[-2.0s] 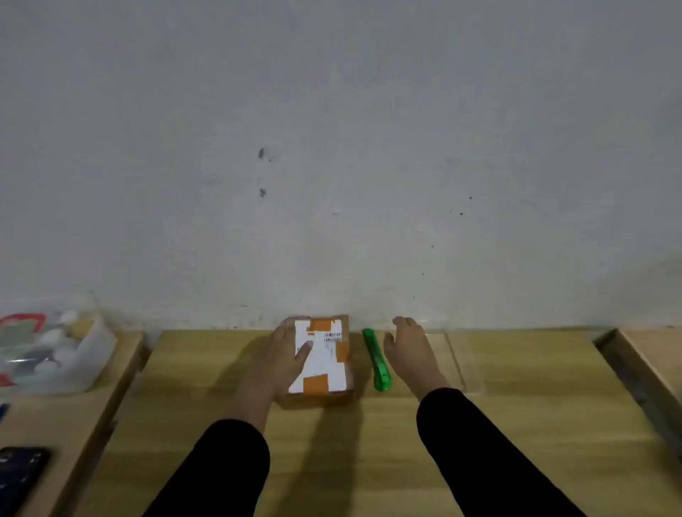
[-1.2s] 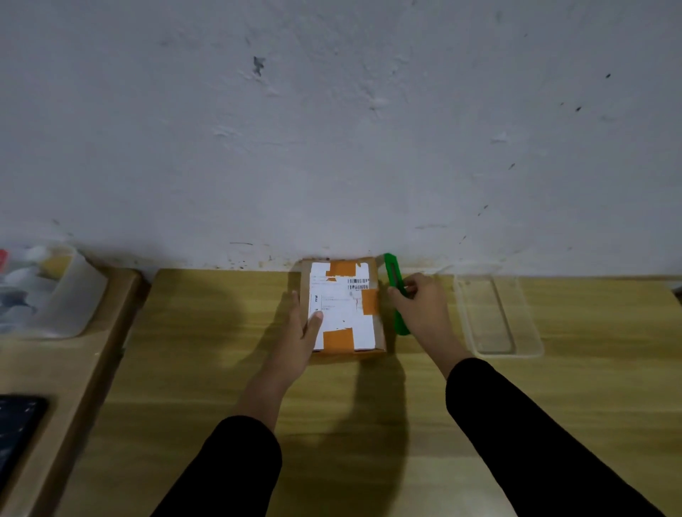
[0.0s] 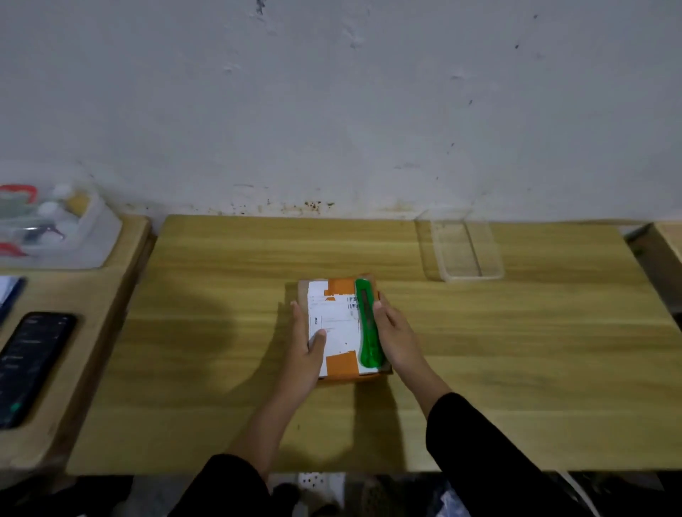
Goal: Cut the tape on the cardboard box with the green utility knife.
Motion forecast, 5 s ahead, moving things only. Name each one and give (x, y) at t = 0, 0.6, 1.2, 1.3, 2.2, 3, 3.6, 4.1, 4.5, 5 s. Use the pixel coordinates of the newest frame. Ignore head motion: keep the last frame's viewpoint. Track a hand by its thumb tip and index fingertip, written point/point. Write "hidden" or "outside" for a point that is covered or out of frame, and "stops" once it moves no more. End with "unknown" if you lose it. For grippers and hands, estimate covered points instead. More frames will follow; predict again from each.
cardboard box with white label and orange tape: (341, 329) (345, 357) (337, 326) (339, 324) (326, 306) (329, 311) stops
green utility knife: (368, 323) (413, 332) (399, 301) (395, 293) (381, 280) (387, 289) (396, 307) (397, 312) (399, 318) (403, 324)
left hand: (324, 328)/(295, 299) (325, 359)/(293, 328) (302, 319)/(283, 303) (302, 312)/(288, 292) (298, 295)/(275, 273) stops
right hand: (371, 299)/(370, 292) (408, 339)/(412, 318) (395, 314)/(389, 288) (394, 306)/(387, 281) (386, 288)/(381, 261) (402, 300)/(385, 296) (415, 317)/(390, 306) (418, 322)/(394, 323) (418, 327)/(400, 329) (426, 338)/(408, 335)

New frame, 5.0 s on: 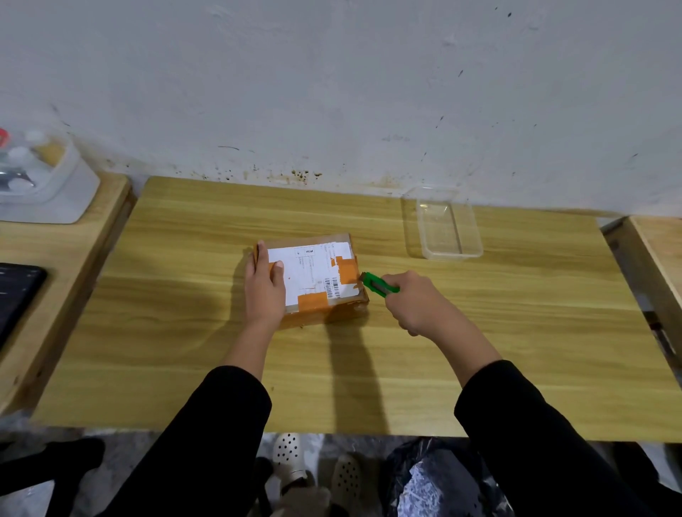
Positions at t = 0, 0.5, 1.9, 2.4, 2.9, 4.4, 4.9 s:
cardboard box with white label and orange tape: (310, 277) (311, 277) (342, 286) (341, 284) (343, 285) (349, 294) (349, 269)
green utility knife: (379, 286) (399, 282) (400, 276) (405, 274) (396, 263) (422, 289) (416, 273)
left hand: (276, 259)/(259, 238) (277, 263)/(255, 243) (335, 292)/(304, 262) (336, 290)/(303, 262) (336, 290)/(302, 262) (347, 291)/(324, 239) (348, 287)/(305, 256)
right hand: (401, 301)/(384, 300) (418, 292)/(394, 270) (411, 287)/(396, 263) (416, 287)/(396, 268) (407, 275)/(391, 256) (437, 300)/(417, 277) (426, 286)/(402, 269)

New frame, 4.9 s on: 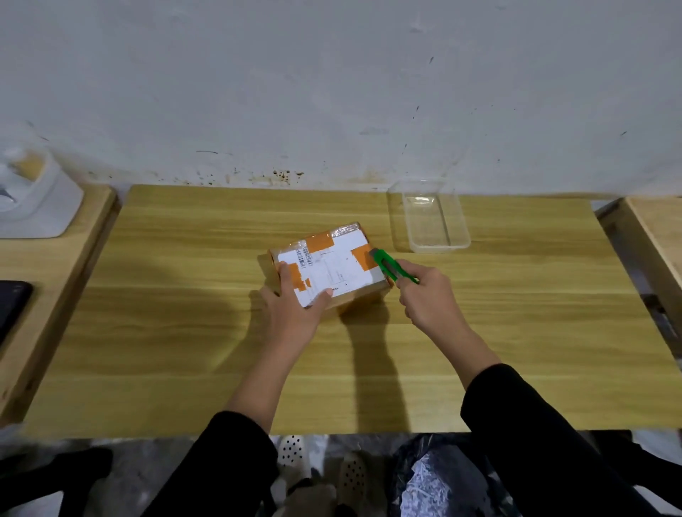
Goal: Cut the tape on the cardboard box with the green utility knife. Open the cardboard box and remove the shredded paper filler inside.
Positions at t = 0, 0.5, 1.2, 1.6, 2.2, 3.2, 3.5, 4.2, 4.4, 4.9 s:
cardboard box with white label and orange tape: (330, 267) (330, 267) (332, 270) (318, 267) (288, 245) (283, 242) (281, 244) (293, 271) (292, 272) (288, 284)
green utility knife: (394, 268) (385, 251) (414, 282) (403, 272) (356, 225) (362, 213) stops
left hand: (329, 285)/(285, 256) (329, 285)/(280, 255) (330, 285)/(280, 255) (310, 282)/(269, 243) (267, 255)/(251, 209) (254, 243)/(229, 222) (261, 259)/(217, 243) (260, 279)/(229, 266) (271, 292)/(226, 278) (251, 304)/(240, 282)
right hand: (407, 280)/(381, 264) (397, 264)/(380, 254) (427, 290)/(405, 284) (412, 285)/(405, 255) (358, 233)/(362, 210) (361, 224)/(370, 211) (324, 209)/(318, 208) (353, 244)/(353, 232) (338, 237)/(335, 227) (333, 298)/(340, 288)

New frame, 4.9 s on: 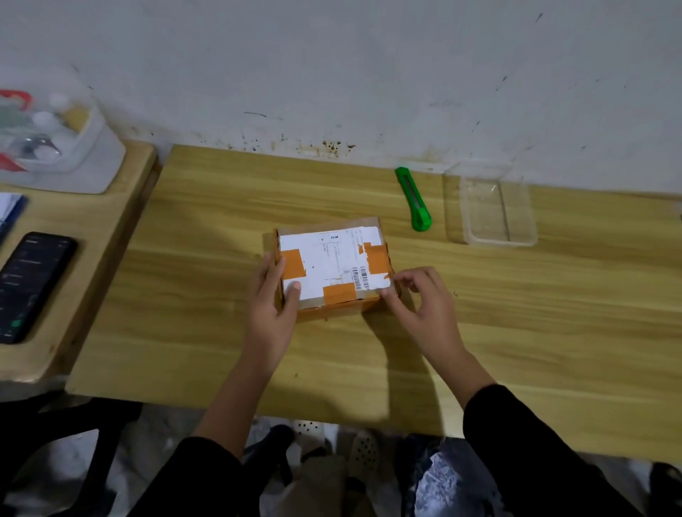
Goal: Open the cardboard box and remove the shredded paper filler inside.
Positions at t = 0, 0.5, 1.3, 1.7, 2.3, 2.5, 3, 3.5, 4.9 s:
cardboard box with white label and orange tape: (334, 268) (333, 266) (336, 261) (341, 249) (344, 257) (344, 255) stops
left hand: (295, 286)/(284, 261) (309, 308)/(305, 285) (289, 195)/(283, 167) (312, 195)/(283, 151) (314, 213)/(299, 185) (309, 224)/(299, 191) (334, 301)/(330, 235) (323, 306)/(329, 249) (326, 298)/(335, 245)
right hand: (383, 289)/(391, 279) (365, 298)/(363, 292) (376, 176)/(372, 179) (367, 194)/(387, 142) (379, 218)/(392, 193) (388, 232)/(393, 201) (355, 305)/(351, 241) (357, 301)/(340, 241) (363, 289)/(352, 240)

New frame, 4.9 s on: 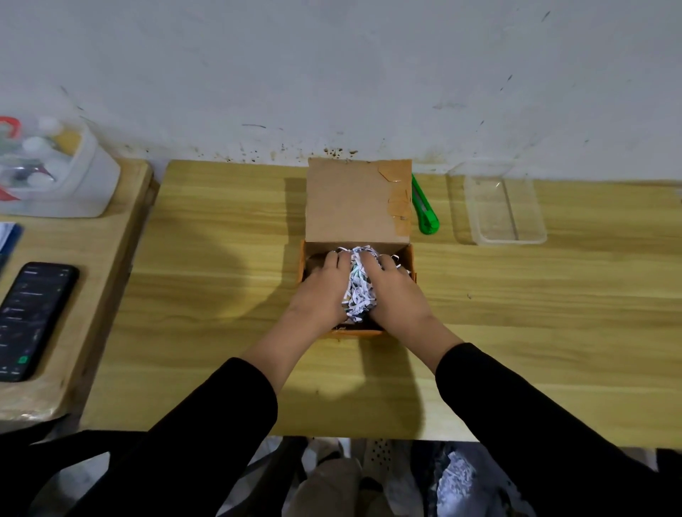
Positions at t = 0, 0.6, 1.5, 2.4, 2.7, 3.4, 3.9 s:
bunch of white shredded paper: (358, 285) (363, 280) (454, 234) (607, 319) (601, 319) (620, 323) (609, 319)
left hand: (340, 309)/(345, 255) (351, 303)/(355, 241) (433, 265)/(454, 194) (590, 319)/(589, 279) (585, 314)/(580, 297) (589, 304)/(589, 293) (577, 297)/(575, 284)
right hand: (377, 298)/(362, 250) (385, 296)/(369, 239) (463, 260)/(451, 187) (628, 333)/(629, 292) (617, 333)/(606, 307) (649, 323)/(649, 307) (620, 312)/(614, 303)

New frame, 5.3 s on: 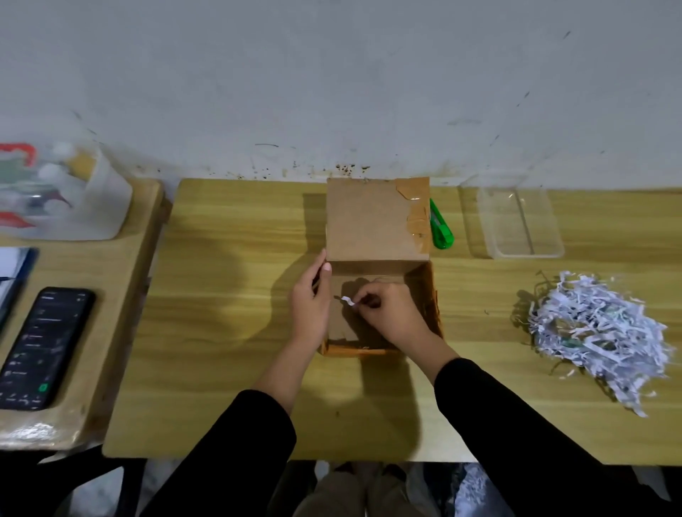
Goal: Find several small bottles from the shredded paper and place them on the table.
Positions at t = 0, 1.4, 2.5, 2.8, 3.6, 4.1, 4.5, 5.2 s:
bunch of white shredded paper: (599, 334) (616, 330) (597, 325) stops
pack of small mint-green bottles: hidden (600, 339) (585, 333) (644, 335) (600, 242) (622, 246) stops
pack of small mint-green bottles: hidden hidden (652, 320) (652, 320) (652, 320) (648, 329) (668, 330) (634, 315)
left hand: (328, 265)/(324, 249) (585, 310)/(594, 300) (539, 318)/(539, 292) (543, 321)/(534, 293) (545, 320)/(537, 292) (536, 321)/(531, 296) stops
right hand: (358, 305)/(351, 300) (634, 323)/(624, 309) (607, 351)/(605, 330) (655, 345)/(662, 321) (619, 247)/(623, 244) (646, 315)/(642, 309) (656, 319)/(655, 309) (597, 323)/(614, 301)

